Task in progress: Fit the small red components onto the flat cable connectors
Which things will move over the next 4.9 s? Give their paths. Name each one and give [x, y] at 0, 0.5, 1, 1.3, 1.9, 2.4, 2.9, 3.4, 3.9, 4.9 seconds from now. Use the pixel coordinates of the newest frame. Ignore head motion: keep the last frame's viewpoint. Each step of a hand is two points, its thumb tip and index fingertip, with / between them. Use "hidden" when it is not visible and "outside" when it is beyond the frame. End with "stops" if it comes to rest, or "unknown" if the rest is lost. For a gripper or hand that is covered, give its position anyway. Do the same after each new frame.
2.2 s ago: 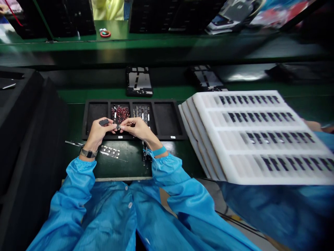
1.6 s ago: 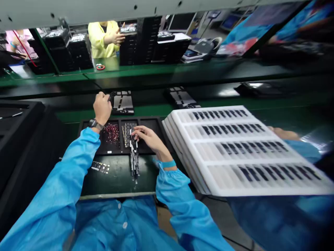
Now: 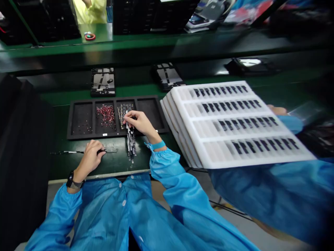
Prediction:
flat cable with black connector board: [101, 150] [95, 145] [114, 130] [113, 129] [114, 131] [114, 132] [113, 132] [99, 122] [78, 114] [75, 109]
left hand: [103, 151]/[104, 153] [102, 143]/[102, 142] [116, 126]/[114, 123] [114, 125]/[112, 123] [116, 127]/[114, 125] [116, 128]/[114, 126] [116, 128]/[112, 126] [98, 122]/[98, 116] [76, 113]/[73, 112] [77, 114]/[73, 110]
right hand: [122, 117]/[125, 120] [119, 122]/[122, 124] [114, 129]/[116, 130] [115, 128]/[117, 130] [115, 130]/[118, 133] [114, 131]/[118, 133] [113, 131]/[117, 132] [117, 119]/[120, 121] [109, 112]/[109, 112] [100, 112]/[101, 113]

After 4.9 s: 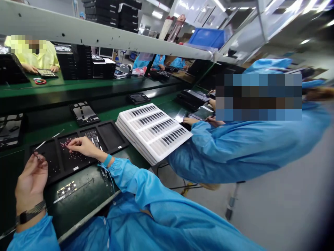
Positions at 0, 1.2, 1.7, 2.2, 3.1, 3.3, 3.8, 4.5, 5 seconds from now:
flat cable with black connector board: [35, 153] [48, 164] [51, 162] [49, 165] [48, 171] [46, 171] [44, 123] [37, 138] [37, 138]
left hand: [39, 158]/[32, 156] [64, 158]/[60, 157] [65, 158]/[63, 157] [67, 158]/[63, 158] [69, 160]/[64, 159] [66, 159]/[62, 159] [47, 129]/[49, 126] [66, 183]/[68, 177] [73, 191]/[73, 187]
right hand: [67, 148]/[67, 149] [68, 160]/[71, 161] [71, 160]/[72, 161] [69, 161]/[72, 162] [70, 163]/[72, 163] [70, 160]/[72, 158] [81, 148]/[83, 145] [81, 151]/[83, 150] [78, 153]/[81, 155]

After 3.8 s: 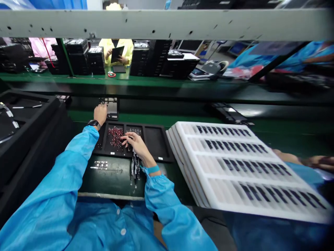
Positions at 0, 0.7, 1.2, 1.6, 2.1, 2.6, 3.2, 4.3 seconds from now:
flat cable with black connector board: [106, 106] [101, 115] stops
flat cable with black connector board: [105, 165] [105, 165] [104, 164] [103, 165] [111, 145] [114, 149] stops
left hand: [105, 111]/[107, 109] [104, 157]/[106, 154] [105, 166]/[106, 163] [104, 164]/[104, 165] [113, 141]/[110, 140] [118, 144]/[113, 144] stops
right hand: [124, 137]/[126, 135] [123, 139]/[125, 139] [120, 140]/[121, 142] [121, 139]/[120, 141] [115, 148]/[116, 150] stops

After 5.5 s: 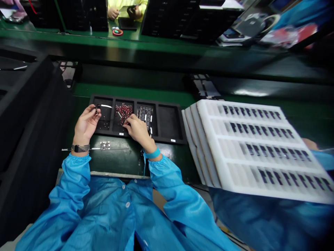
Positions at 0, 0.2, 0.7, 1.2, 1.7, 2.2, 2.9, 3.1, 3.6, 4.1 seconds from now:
flat cable with black connector board: [97, 109] [97, 111] [101, 112] [118, 125] [118, 126] [120, 125] [122, 124] [121, 125] [123, 126] [146, 73]
left hand: [95, 110]/[92, 106] [97, 111]/[92, 108] [102, 112]/[99, 107] [124, 124]/[125, 124] [124, 124]/[125, 126] [122, 123]/[123, 123] [122, 123]/[117, 119] [122, 123]/[117, 120] [123, 124]/[117, 121] [134, 83]/[141, 75]
right hand: [124, 125]/[124, 126] [126, 122]/[125, 123] [125, 122]/[126, 122] [130, 117]/[132, 119] [129, 119]/[127, 116] [125, 124]/[122, 125] [123, 126]/[123, 128] [122, 126]/[122, 128] [121, 127]/[122, 128] [162, 106]/[160, 103]

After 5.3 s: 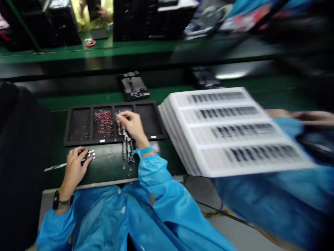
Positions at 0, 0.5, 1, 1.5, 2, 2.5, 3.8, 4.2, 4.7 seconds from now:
flat cable with black connector board: [90, 155] [92, 154] [95, 154] [92, 127] [103, 130] [104, 131] [71, 122] [73, 122] [75, 123]
right hand: [115, 117]/[116, 119] [110, 116]/[112, 119] [111, 118]/[112, 120] [109, 124]/[111, 126] [106, 130]/[108, 132] [105, 132]/[109, 133] [108, 130]/[108, 131] [107, 134]/[107, 131] [103, 134]/[101, 135]

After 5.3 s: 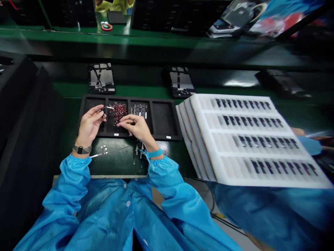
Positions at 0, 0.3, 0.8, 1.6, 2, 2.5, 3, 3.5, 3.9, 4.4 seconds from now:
flat cable with black connector board: [104, 112] [110, 117] [115, 122] [116, 123] [117, 123] [117, 123] [117, 123] [117, 125] stops
left hand: [104, 113]/[102, 107] [111, 116]/[106, 113] [118, 119]/[112, 117] [118, 119]/[112, 117] [117, 119]/[111, 117] [119, 119]/[112, 118] stops

